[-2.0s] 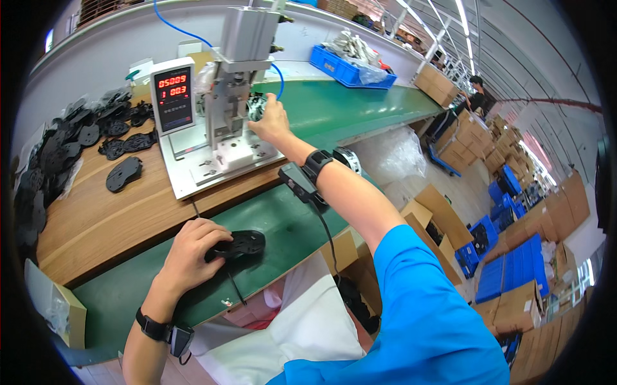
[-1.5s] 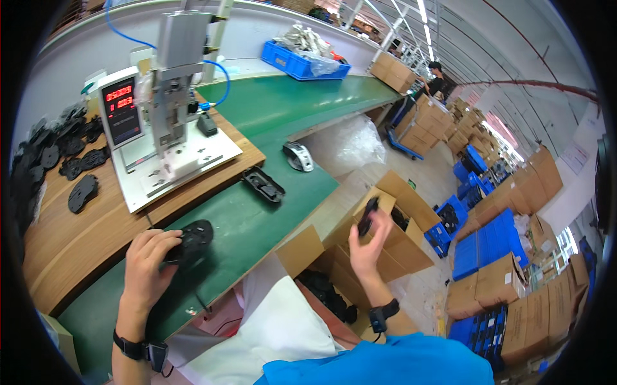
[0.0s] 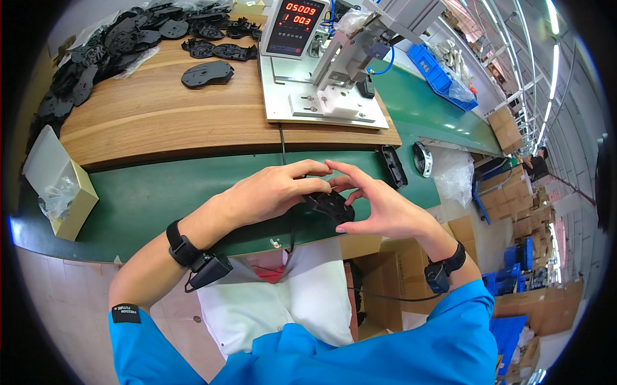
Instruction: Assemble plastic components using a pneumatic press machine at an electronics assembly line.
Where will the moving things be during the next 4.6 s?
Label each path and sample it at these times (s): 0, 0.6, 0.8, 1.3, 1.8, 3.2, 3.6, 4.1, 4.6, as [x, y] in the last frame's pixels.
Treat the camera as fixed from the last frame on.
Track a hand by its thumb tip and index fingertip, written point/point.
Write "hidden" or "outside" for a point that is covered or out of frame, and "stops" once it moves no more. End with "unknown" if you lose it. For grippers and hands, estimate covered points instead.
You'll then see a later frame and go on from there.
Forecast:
black plastic mouse base plate: [329, 204] [381, 76] [377, 74] [378, 75] [379, 75] [367, 74] [365, 73] stops
left hand: [299, 199]/[333, 189] [301, 170]/[317, 157] [301, 174]/[317, 160] [301, 176]/[316, 165] [300, 178]/[314, 166] [286, 174]/[303, 167] [284, 172]/[302, 166] stops
right hand: [340, 231]/[329, 157] [365, 80]/[392, 67] [357, 79]/[385, 66] [360, 82]/[389, 64] [362, 82]/[389, 65] [352, 82]/[383, 63] [352, 83]/[382, 66] [346, 84]/[373, 69] [350, 81]/[378, 70]

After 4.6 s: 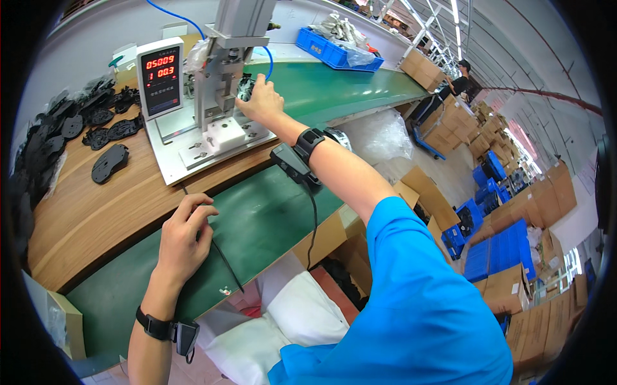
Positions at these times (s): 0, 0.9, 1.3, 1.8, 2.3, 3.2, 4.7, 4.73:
black plastic mouse base plate: [246, 89] [248, 85] [249, 88] [265, 87] [368, 283] hidden hidden hidden
black plastic mouse base plate: [110, 164] [110, 164] [110, 164] [110, 164] [110, 164] [110, 164] [102, 183] [102, 183]
left hand: [202, 223]/[212, 212] [204, 223]/[213, 214] [204, 222]/[213, 214] [204, 226]/[212, 217] [199, 229]/[208, 221] [192, 224]/[200, 216] [98, 184]/[87, 164] [98, 184]/[87, 165]
right hand: [238, 103]/[262, 78] [239, 101]/[262, 74] [240, 102]/[263, 73] [257, 104]/[275, 76] [361, 292]/[372, 278] [340, 302]/[336, 305] [134, 169]/[120, 148] [134, 164]/[121, 142]

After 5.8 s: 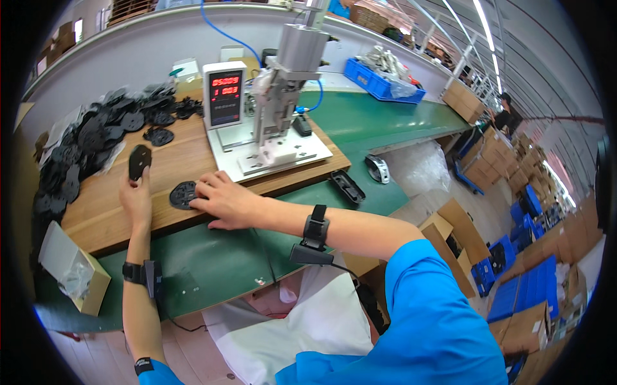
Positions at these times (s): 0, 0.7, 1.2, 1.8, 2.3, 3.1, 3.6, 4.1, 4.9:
black plastic mouse base plate: [140, 163] [147, 157] [156, 170] [162, 175] [164, 177] [167, 178] [166, 174] [169, 167] [261, 170]
black plastic mouse base plate: [188, 195] [278, 168] [286, 148] [285, 151] [281, 151] [282, 153] [280, 152] [284, 151] [311, 147]
left hand: [143, 169]/[136, 166] [150, 169]/[145, 164] [158, 172]/[152, 168] [166, 180]/[161, 171] [168, 186]/[164, 172] [166, 194]/[164, 176] [167, 183]/[164, 169] [164, 181]/[164, 161] [240, 193]/[258, 174]
right hand: [209, 225]/[193, 204] [294, 181]/[281, 173] [296, 160]/[286, 150] [300, 166]/[286, 155] [299, 167]/[283, 153] [298, 169]/[284, 157] [294, 168]/[282, 157] [299, 165]/[285, 155] [320, 164]/[310, 152]

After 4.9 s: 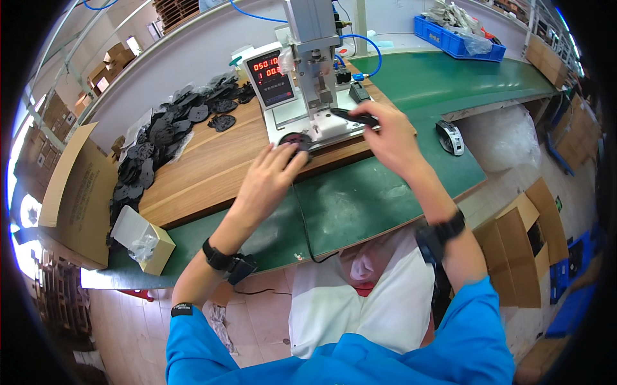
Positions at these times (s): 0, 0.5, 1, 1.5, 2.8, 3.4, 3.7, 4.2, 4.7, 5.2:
black plastic mouse base plate: [294, 147] [330, 121] [324, 122] [331, 119] [330, 126] [326, 125] [326, 123] [328, 124] [328, 126] [334, 135]
black plastic mouse base plate: [355, 117] [459, 292] hidden hidden hidden hidden hidden hidden hidden hidden
black plastic mouse base plate: [222, 122] [222, 122] [222, 122] [222, 122] [222, 122] [222, 122] [222, 122] [222, 122] [222, 122] [239, 107]
left hand: [284, 170]/[299, 151] [328, 142]/[341, 125] [323, 147]/[338, 127] [325, 142]/[339, 124] [329, 149]/[335, 130] [325, 149]/[333, 126] [325, 151]/[331, 126] [333, 145]/[330, 122] [231, 123]/[221, 108] [228, 99]/[213, 96]
right hand: [367, 135]/[353, 123] [458, 294]/[461, 286] [436, 312]/[438, 308] [445, 253]/[440, 247] unknown

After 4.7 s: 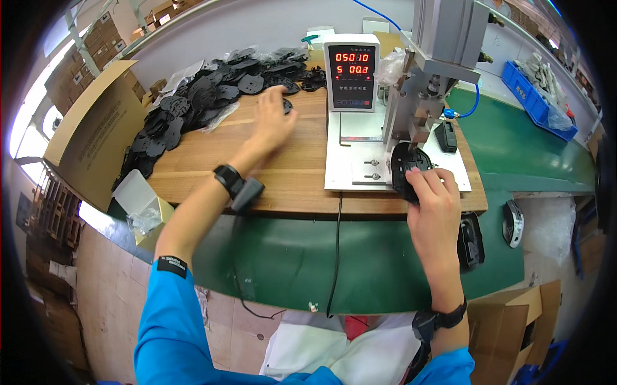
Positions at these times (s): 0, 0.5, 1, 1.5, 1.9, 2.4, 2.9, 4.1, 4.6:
black plastic mouse base plate: [411, 171] [411, 183] [413, 174] [409, 169] [416, 170] [421, 198] [438, 356] hidden hidden
black plastic mouse base plate: [282, 106] [306, 91] [287, 120] [310, 159] stops
black plastic mouse base plate: hidden hidden hidden [263, 121] [248, 115] [258, 132] [281, 142] [285, 160] [355, 259]
left hand: [293, 111]/[285, 90] [296, 79]/[280, 69] [299, 103]/[290, 90] [273, 129]/[266, 113] [252, 121]/[243, 115] [237, 124]/[243, 116] [270, 138]/[266, 123] [269, 142]/[270, 136] [351, 236]/[368, 227]
right hand: [418, 198]/[413, 173] [416, 216]/[411, 187] [418, 203]/[414, 179] [418, 197]/[414, 172] [425, 194]/[418, 173] [428, 221]/[427, 195] [443, 356]/[451, 348] [442, 336]/[441, 331] [356, 297]/[334, 277]

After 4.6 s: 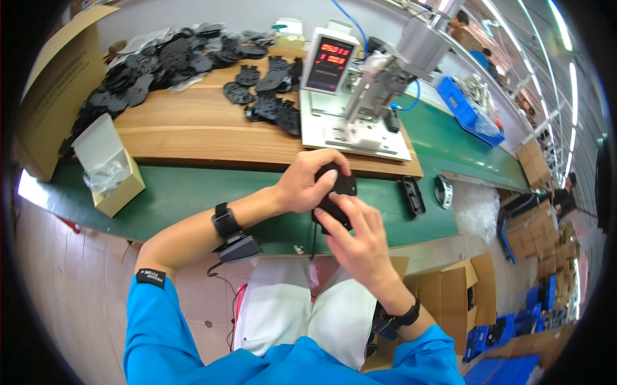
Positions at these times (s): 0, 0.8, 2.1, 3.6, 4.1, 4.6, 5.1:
black plastic mouse base plate: [335, 195] [371, 135] [361, 137] [363, 135] [359, 134] [377, 143] [395, 321]
black plastic mouse base plate: [266, 107] [264, 108] [268, 107] [282, 104] [289, 111] [328, 136] [365, 133]
left hand: [333, 174]/[342, 170] [258, 120]/[262, 105] [266, 109]/[273, 92] [263, 106]/[262, 97] [276, 118]/[284, 104] [296, 148]/[319, 137] [346, 149]/[369, 142]
right hand: [335, 233]/[319, 211] [381, 154]/[375, 135] [365, 158]/[360, 143] [364, 157]/[360, 144] [363, 155]/[357, 145] [378, 160]/[378, 144] [393, 322]/[396, 313]

